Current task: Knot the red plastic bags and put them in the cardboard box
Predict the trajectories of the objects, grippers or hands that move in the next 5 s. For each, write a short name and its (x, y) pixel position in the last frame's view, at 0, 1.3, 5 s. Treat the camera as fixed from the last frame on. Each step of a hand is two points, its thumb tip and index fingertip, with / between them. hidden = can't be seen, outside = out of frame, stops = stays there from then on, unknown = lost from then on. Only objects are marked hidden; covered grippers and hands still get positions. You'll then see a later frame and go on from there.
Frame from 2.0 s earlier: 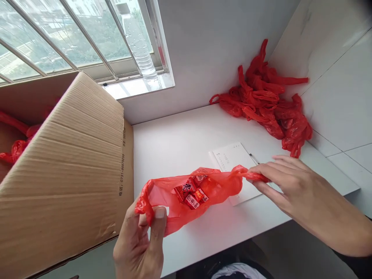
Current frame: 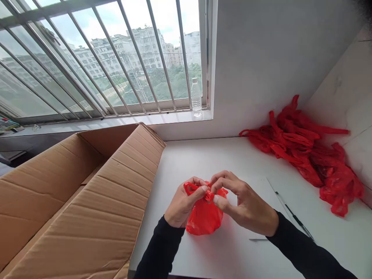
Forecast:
red plastic bag with snack packets: (204, 211) (215, 220) hidden
left hand: (208, 186)/(205, 189) (205, 213)/(205, 195) (252, 236)/(249, 211)
right hand: (216, 197)/(213, 197) (221, 196)/(219, 190) (302, 213)/(304, 214)

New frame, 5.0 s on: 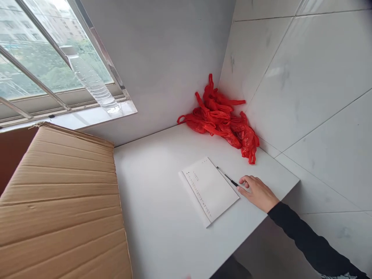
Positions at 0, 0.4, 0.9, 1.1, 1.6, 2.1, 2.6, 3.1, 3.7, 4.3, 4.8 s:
black and clear ballpoint pen: (230, 180) (237, 169) (207, 201) (209, 202) (212, 179) (216, 180) stops
black pen cap: hidden (235, 187) (199, 226) (200, 226) (203, 233) (203, 227) stops
left hand: (207, 253)/(198, 223) (203, 229)/(209, 211) (203, 229)/(206, 228) (201, 233)/(205, 242) (204, 241)/(206, 238) (203, 235)/(205, 231) stops
right hand: (238, 185)/(239, 184) (232, 180)/(233, 181) (201, 215)/(199, 222) (205, 205)/(204, 213) (199, 186)/(199, 187) stops

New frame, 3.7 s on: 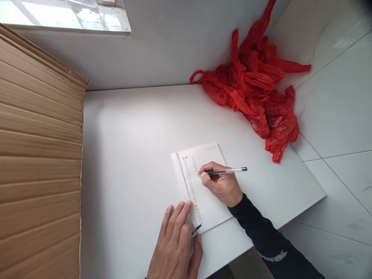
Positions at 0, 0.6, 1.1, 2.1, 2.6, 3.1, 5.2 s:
black and clear ballpoint pen: (223, 171) (223, 172) (223, 171) (222, 171) (223, 172) (222, 171) (244, 154)
right hand: (203, 175)/(200, 176) (203, 175)/(199, 175) (204, 175)/(200, 175) (204, 176)/(199, 176) (204, 175)/(200, 176) (203, 175)/(200, 176) (239, 153)/(245, 159)

